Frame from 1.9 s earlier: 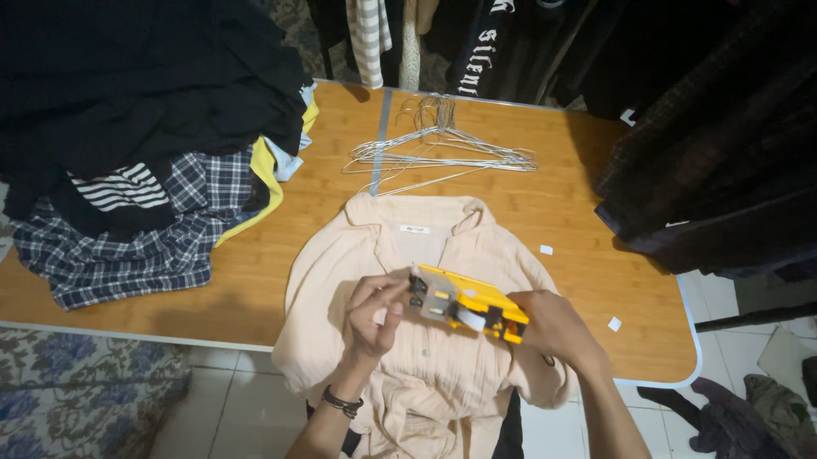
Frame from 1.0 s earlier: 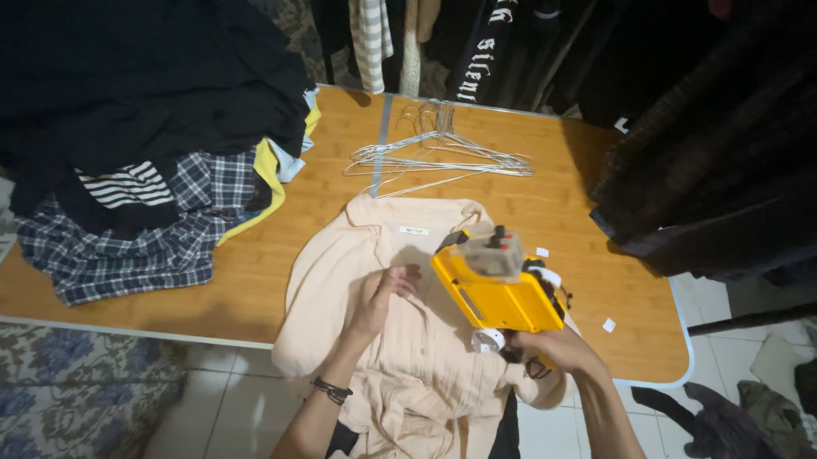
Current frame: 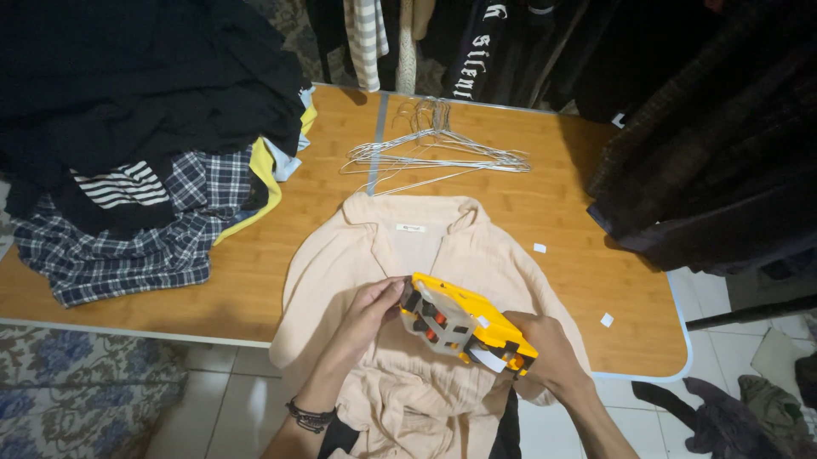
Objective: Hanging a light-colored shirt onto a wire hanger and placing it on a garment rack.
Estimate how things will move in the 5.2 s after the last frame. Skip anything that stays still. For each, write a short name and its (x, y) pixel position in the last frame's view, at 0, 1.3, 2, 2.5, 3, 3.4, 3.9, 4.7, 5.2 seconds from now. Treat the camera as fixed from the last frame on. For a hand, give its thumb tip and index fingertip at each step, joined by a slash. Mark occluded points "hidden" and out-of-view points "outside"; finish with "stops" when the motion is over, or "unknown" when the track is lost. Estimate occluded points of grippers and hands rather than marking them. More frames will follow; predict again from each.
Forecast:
yellow price label gun: (466, 324) (475, 329) (522, 303) (567, 279) (557, 316) (531, 325) (517, 315) (504, 305) (524, 302)
small white price sticker: hidden hidden (409, 264) (408, 263) (445, 266) (442, 266) (436, 259) (427, 256) (435, 257)
left hand: (398, 285)/(415, 282) (399, 286)/(412, 289) (394, 261)/(410, 263) (397, 264)/(412, 263) (443, 294)/(450, 261) (456, 308)/(447, 260) (453, 297)/(438, 251) (440, 288)/(430, 249) (450, 296)/(438, 251)
right hand: (502, 355)/(500, 329) (501, 363)/(501, 326) (536, 350)/(541, 322) (572, 317)/(587, 309) (551, 366)/(541, 339) (529, 378)/(524, 349) (507, 372)/(503, 347) (497, 361)/(500, 348) (505, 358)/(506, 346)

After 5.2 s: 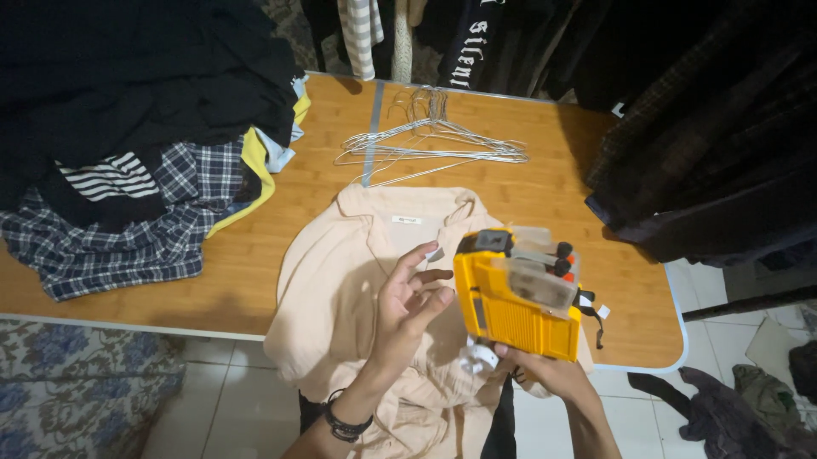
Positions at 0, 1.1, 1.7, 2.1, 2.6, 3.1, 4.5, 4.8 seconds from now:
yellow price label gun: (520, 297) (554, 248) (565, 228) (562, 225) stops
small white price sticker: (433, 252) (385, 246) (390, 243) (393, 241) (397, 238) (407, 230) stops
left hand: (449, 292)/(436, 246) (396, 267)/(382, 238) (399, 272)/(392, 249) (396, 272)/(390, 248) (400, 253)/(397, 235) (406, 243)/(404, 228) (397, 236)/(402, 224) (395, 238)/(405, 226)
right hand: (502, 353)/(503, 341) (565, 289)/(586, 268) (575, 263)/(600, 253) (580, 262)/(598, 245) (571, 268)/(598, 243) (566, 274)/(600, 246) (411, 220)/(420, 223) (410, 223)/(432, 221)

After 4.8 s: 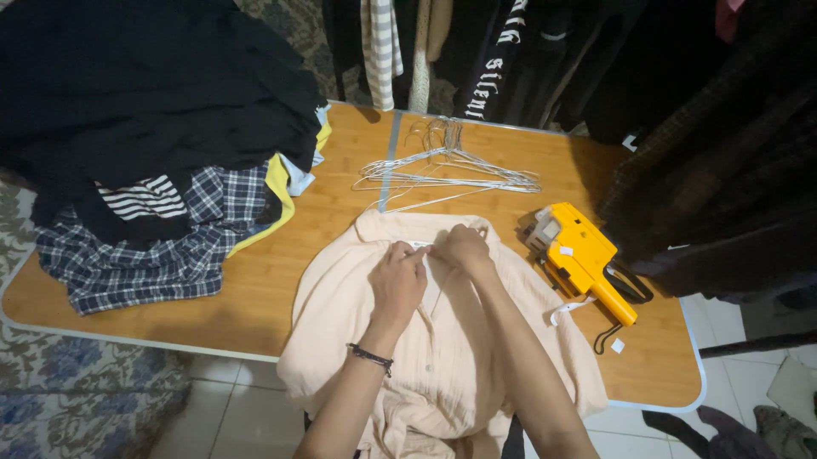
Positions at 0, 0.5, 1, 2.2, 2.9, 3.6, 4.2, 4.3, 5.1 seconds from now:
white wire hanger: hidden hidden hidden hidden (460, 158) (493, 214) (554, 276) (557, 289) (550, 201)
left hand: (418, 262)/(428, 251) (422, 268)/(424, 253) (428, 252)/(429, 244) (399, 203)/(396, 199) (398, 205)/(398, 201) (481, 275)/(491, 274) (468, 254)/(469, 192) (458, 280)/(468, 212) (393, 218)/(376, 172)
right hand: (431, 248)/(452, 246) (436, 243)/(446, 251) (461, 243)/(460, 242) (465, 243)/(469, 247) (482, 233)/(479, 224) (493, 192)/(529, 174) (536, 281)/(472, 255) (538, 302)/(473, 272) (576, 185)/(563, 191)

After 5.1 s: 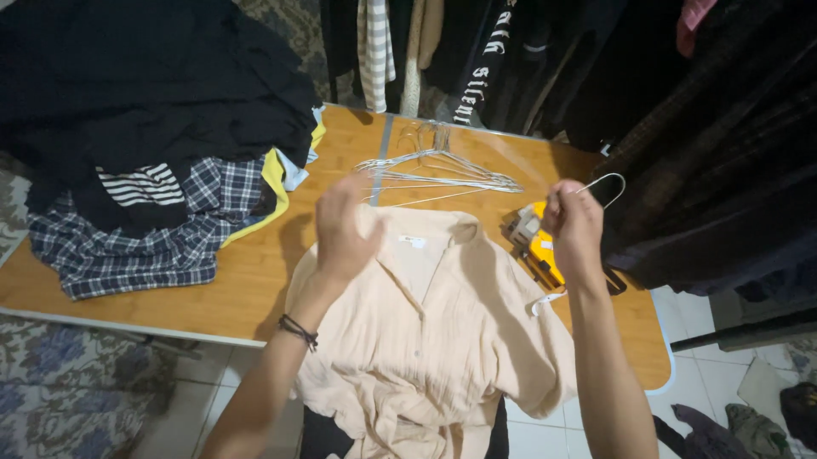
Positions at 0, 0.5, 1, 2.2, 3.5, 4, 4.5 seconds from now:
light peach button shirt: (424, 334) (416, 334) (407, 325) (402, 321) (403, 319) (412, 320) (418, 331)
white wire hanger: (536, 204) (455, 134) (430, 182) (421, 225) (433, 237) (436, 240) (468, 244)
left hand: (383, 220)/(367, 175) (371, 241)/(348, 218) (363, 219)/(354, 194) (299, 201)/(282, 188) (289, 212)/(276, 191) (310, 216)/(304, 184) (371, 248)/(343, 206)
right hand: (560, 189)/(548, 194) (478, 134)/(470, 136) (458, 148)/(451, 152) (446, 193)/(438, 207) (467, 210)/(459, 220) (460, 219)/(454, 227) (487, 222)/(478, 224)

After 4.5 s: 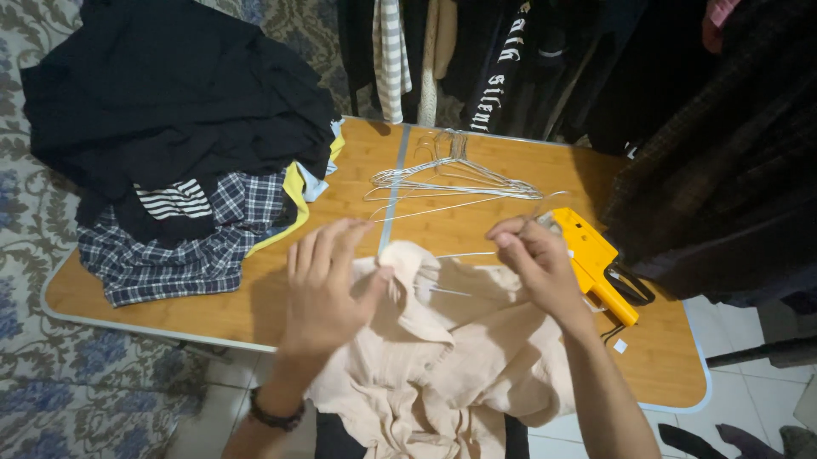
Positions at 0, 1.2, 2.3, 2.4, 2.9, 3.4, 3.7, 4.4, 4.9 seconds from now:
light peach button shirt: (431, 357) (440, 362) (440, 363) (441, 366) (452, 368) (446, 363) (438, 363) (451, 352) (456, 355)
white wire hanger: (483, 261) (492, 276) (482, 269) (477, 270) (478, 265) (482, 263) (486, 264) (482, 247) (476, 246)
left hand: (384, 270)/(356, 228) (369, 257)/(386, 242) (390, 292)/(396, 263) (385, 282)/(395, 268) (375, 272)/(383, 259) (377, 272)/(388, 257) (375, 274)/(390, 259) (370, 263)/(383, 245) (369, 259)/(378, 243)
right hand: (502, 240)/(493, 241) (502, 257)/(497, 257) (489, 248)/(483, 244) (486, 251)/(479, 239) (544, 292)/(563, 246) (457, 300)/(461, 290) (459, 281)/(452, 278) (466, 327)/(472, 344) (560, 275)/(562, 264)

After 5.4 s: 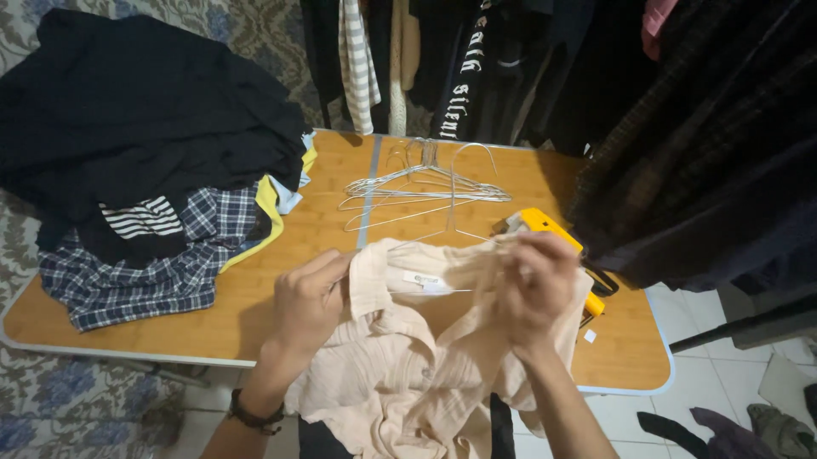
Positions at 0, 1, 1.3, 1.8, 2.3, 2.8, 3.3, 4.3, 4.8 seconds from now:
light peach button shirt: (424, 357) (421, 371) (432, 369) (440, 357) (413, 247) (353, 41) outside outside outside
white wire hanger: (451, 242) (440, 249) (464, 248) (469, 236) (400, 151) outside outside outside outside
bunch of striped and black garments: (357, 64) (357, 64) (357, 64) (357, 64) (357, 64) (357, 64) (357, 64) outside outside
left hand: (354, 269)/(361, 254) (324, 289)/(334, 267) (320, 304)/(323, 262) (330, 275)/(322, 228) (269, 244)/(287, 211) (181, 14)/(250, 28) outside outside outside
right hand: (509, 257)/(514, 250) (522, 264)/(540, 252) (548, 261)/(567, 258) (558, 252)/(579, 252) (494, 146)/(514, 133) outside outside outside outside

